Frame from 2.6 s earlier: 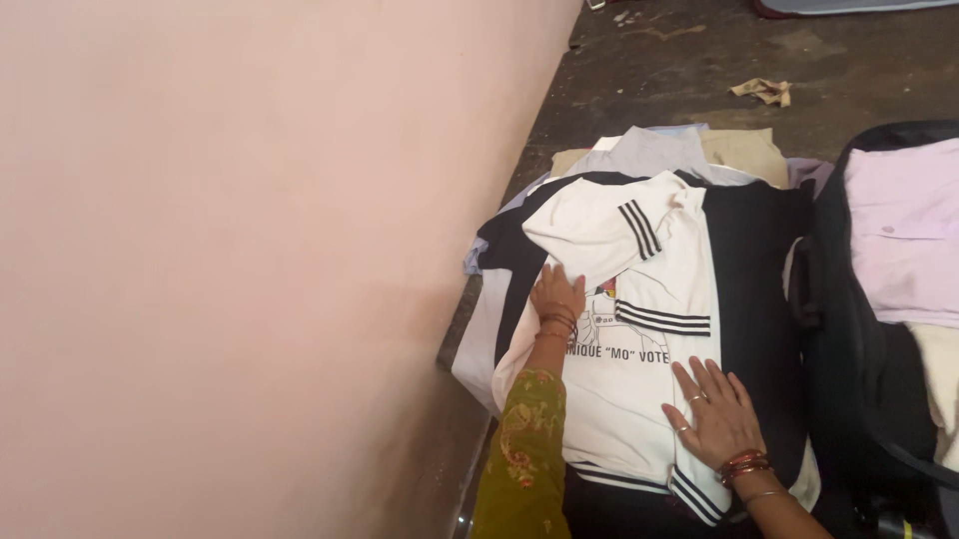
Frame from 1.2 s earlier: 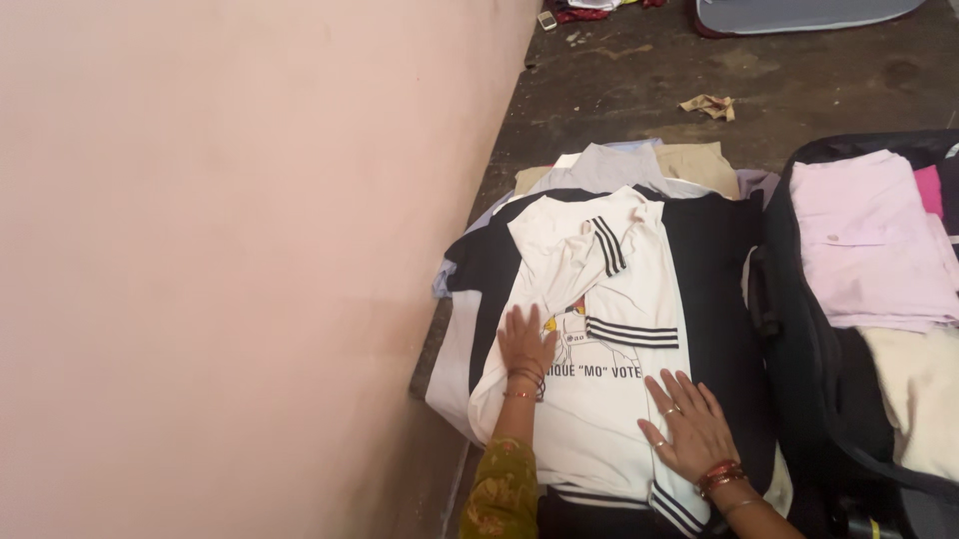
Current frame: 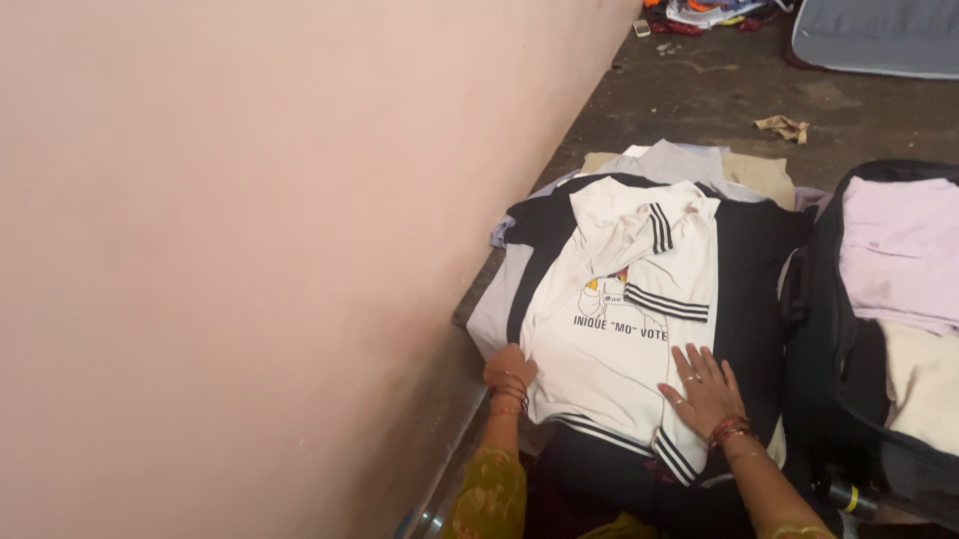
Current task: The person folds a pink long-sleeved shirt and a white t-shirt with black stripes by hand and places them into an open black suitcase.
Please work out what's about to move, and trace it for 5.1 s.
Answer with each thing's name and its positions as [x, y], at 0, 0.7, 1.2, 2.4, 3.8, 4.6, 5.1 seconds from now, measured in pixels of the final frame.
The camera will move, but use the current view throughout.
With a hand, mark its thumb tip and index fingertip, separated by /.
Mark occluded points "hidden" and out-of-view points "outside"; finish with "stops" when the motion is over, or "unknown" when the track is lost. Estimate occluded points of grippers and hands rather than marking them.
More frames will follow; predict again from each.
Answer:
white t-shirt with black stripes: [622, 322] [629, 312] [633, 320] [634, 297] [632, 278] [636, 298] [642, 298]
left hand: [529, 362]/[518, 358] [570, 413]/[556, 390] [592, 336]/[568, 301] [572, 313]/[561, 287] [580, 306]/[555, 286] [589, 318]/[550, 288] [599, 342]/[562, 296]
right hand: [660, 387]/[676, 350] [662, 395]/[682, 359] [660, 392]/[677, 372] [691, 217]/[697, 211] [599, 192]/[612, 176] [663, 208]/[681, 201] [641, 328]/[654, 299]

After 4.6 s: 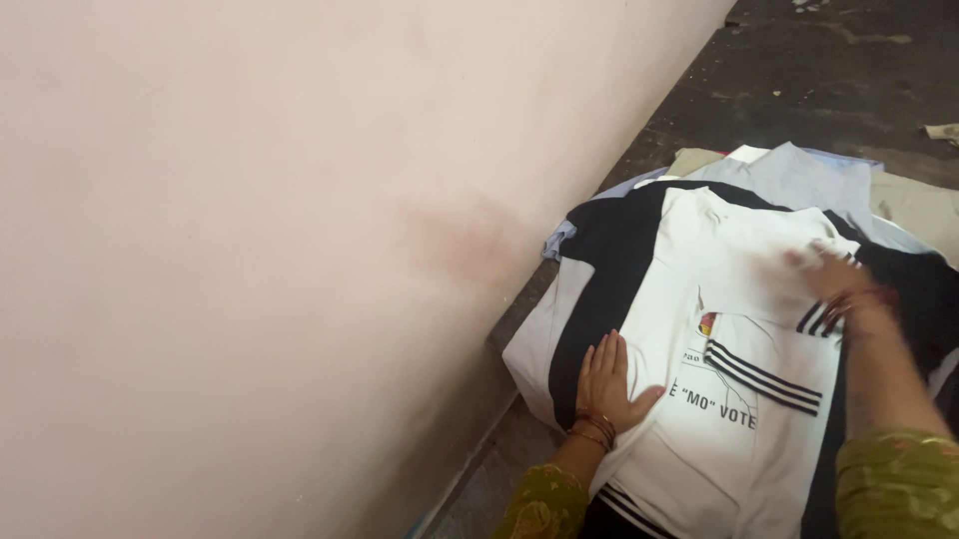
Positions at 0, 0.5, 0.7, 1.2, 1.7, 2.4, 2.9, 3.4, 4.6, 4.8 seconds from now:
white t-shirt with black stripes: [727, 367] [737, 377] [739, 377] [743, 404] [736, 408] [728, 398] [727, 395] [736, 412] stops
left hand: [660, 388]/[616, 335] [669, 425]/[630, 351] [651, 478]/[634, 395] [633, 518]/[638, 502] [610, 524]/[614, 493] [629, 494]/[607, 472] [621, 487]/[618, 476] [622, 489]/[617, 491] [717, 494]/[693, 422] [705, 436]/[684, 389]
right hand: [787, 251]/[814, 242] [727, 411]/[751, 374] [731, 448]/[757, 407] outside/[778, 498] outside outside outside outside outside outside

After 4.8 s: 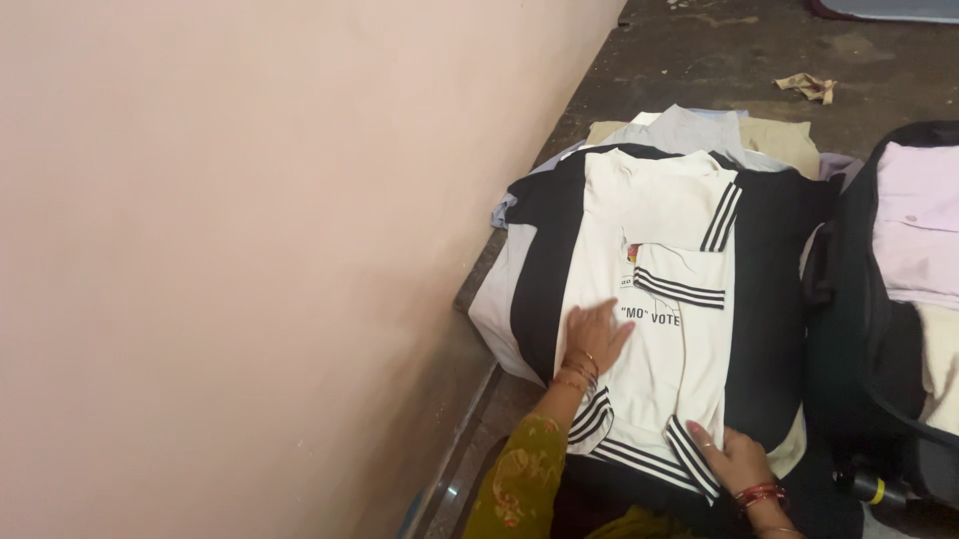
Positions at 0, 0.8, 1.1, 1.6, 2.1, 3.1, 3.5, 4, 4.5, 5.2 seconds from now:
white t-shirt with black stripes: [653, 311] [655, 299] [655, 301] [654, 288] [653, 289] [654, 305] [650, 308] [652, 309] [648, 306] [655, 295]
left hand: [632, 327]/[613, 300] [619, 314]/[603, 284] [619, 314]/[603, 285] [620, 312]/[604, 283] [620, 313]/[604, 284] [612, 307]/[591, 282] [618, 332]/[591, 302] [590, 393]/[567, 366] [592, 415]/[573, 393] [582, 369]/[601, 347]
right hand: [692, 425]/[712, 452] [712, 231]/[744, 226] [713, 221]/[734, 216] [631, 259]/[621, 251] [609, 277]/[605, 251] [680, 367]/[704, 334] [686, 393]/[706, 358] [693, 427]/[713, 386] [692, 440]/[755, 403] [745, 408]/[724, 378]

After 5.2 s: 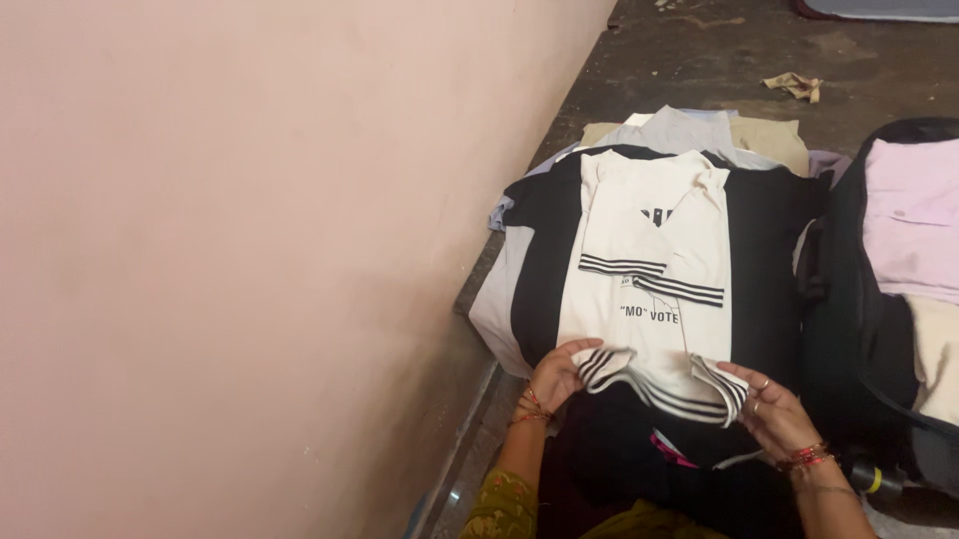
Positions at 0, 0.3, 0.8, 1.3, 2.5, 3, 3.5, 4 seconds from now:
white t-shirt with black stripes: [650, 292] [650, 280] [651, 268] [650, 268] [650, 263] [650, 270] [659, 298] [664, 302]
left hand: [580, 367]/[598, 345] [598, 356]/[599, 334] [585, 290]/[580, 302] [579, 297]/[570, 300] [632, 355]/[589, 308] [598, 354]/[596, 324] [595, 383]/[602, 380] [597, 333]/[589, 321]
right hand: [739, 402]/[719, 373] [727, 392]/[713, 357] [713, 322]/[713, 324] [707, 323]/[731, 321] [687, 354]/[698, 323] [714, 371]/[693, 330] [746, 397]/[721, 378] [750, 348]/[754, 337]

